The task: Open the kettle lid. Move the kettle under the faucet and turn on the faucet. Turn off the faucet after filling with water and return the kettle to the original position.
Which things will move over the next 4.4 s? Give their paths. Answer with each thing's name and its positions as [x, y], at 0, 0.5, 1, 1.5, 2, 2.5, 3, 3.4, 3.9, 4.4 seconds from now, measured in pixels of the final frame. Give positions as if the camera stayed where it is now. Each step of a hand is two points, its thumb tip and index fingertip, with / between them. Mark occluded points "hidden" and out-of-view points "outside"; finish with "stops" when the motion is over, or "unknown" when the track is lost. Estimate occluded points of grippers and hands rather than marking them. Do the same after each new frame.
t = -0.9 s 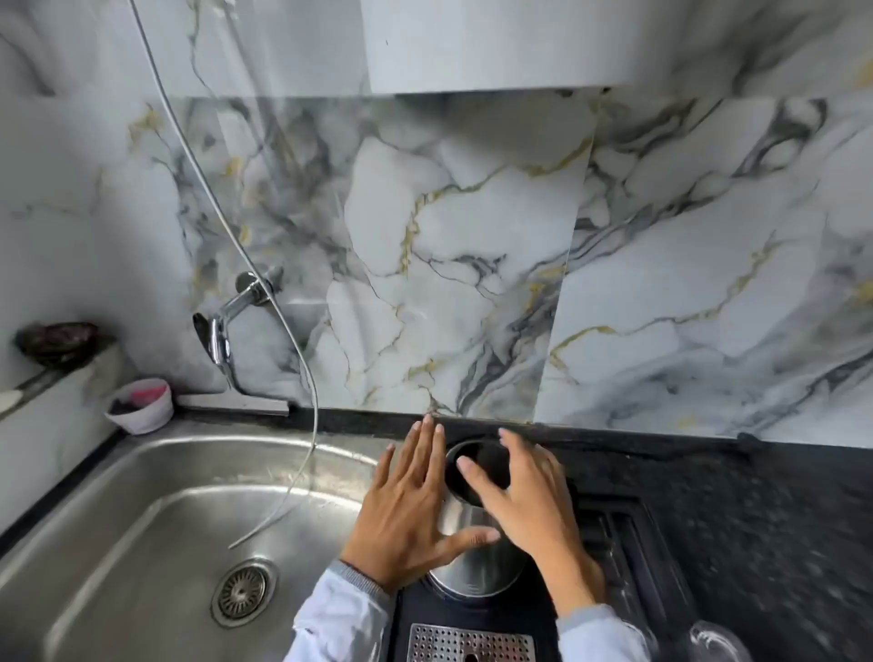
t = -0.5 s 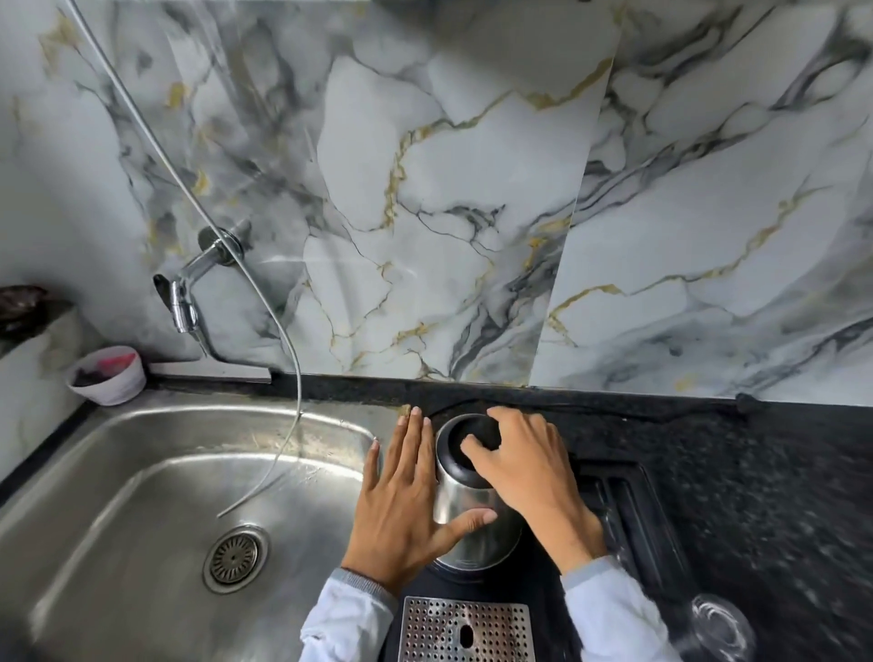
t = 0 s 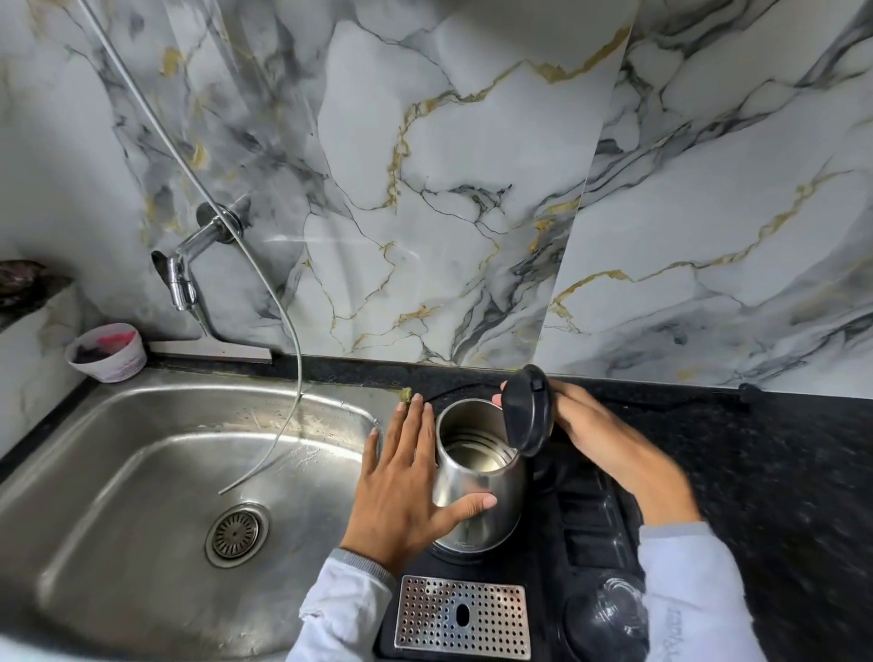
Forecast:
stainless steel electric kettle: [479, 482] [476, 482] [458, 476] [271, 415] [209, 391] [208, 381] [211, 376] [205, 379] [203, 382] [198, 383]
black hinged kettle lid: [528, 410] [517, 406] [500, 396] [312, 325] [238, 325] [238, 316] [234, 312] [226, 316] stops
left hand: [493, 498]/[425, 399] [493, 497]/[423, 399] [464, 497]/[398, 424] [251, 423]/[209, 364] [203, 298]/[171, 315] [185, 284]/[171, 307] [173, 358]/[159, 310] [183, 376]/[156, 340] [181, 377]/[156, 339] [156, 334]/[163, 307]
right hand: [526, 397]/[503, 386] [492, 429]/[518, 428] [473, 429]/[504, 426] [280, 362]/[326, 361] [216, 350]/[257, 348] [216, 336]/[252, 336] [212, 335]/[250, 333] [203, 339]/[246, 338] stops

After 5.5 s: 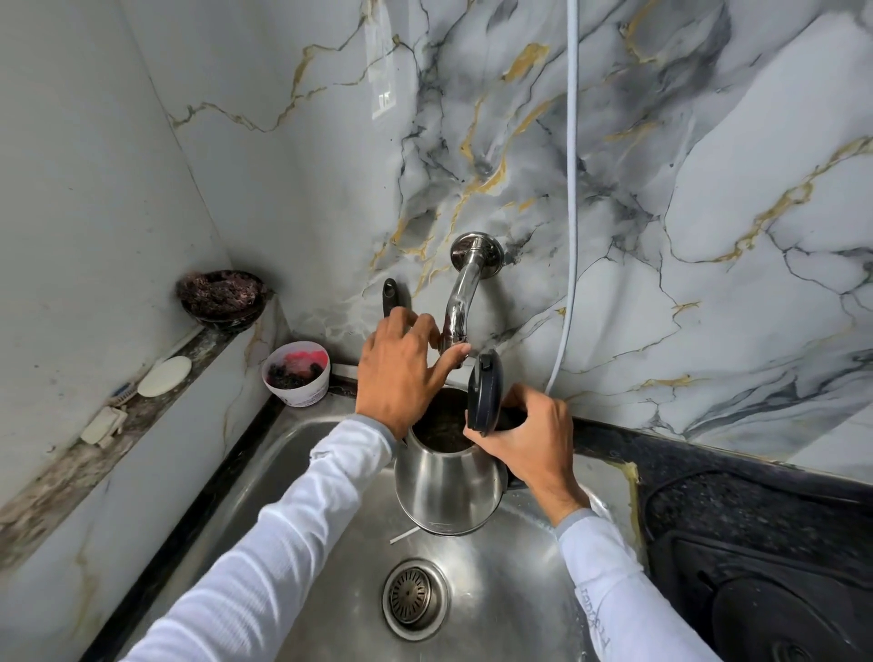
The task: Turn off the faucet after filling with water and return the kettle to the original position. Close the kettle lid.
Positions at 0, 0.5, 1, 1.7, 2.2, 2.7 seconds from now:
stainless steel electric kettle: [450, 467] [514, 510] [772, 635] outside outside outside
black hinged kettle lid: [484, 393] [556, 423] [836, 530] outside outside outside
left hand: [468, 345]/[432, 342] [512, 505]/[442, 424] [797, 651]/[660, 506] outside/[814, 573] outside outside
right hand: [463, 422]/[499, 417] [534, 462]/[571, 454] [808, 578]/[844, 575] outside outside outside

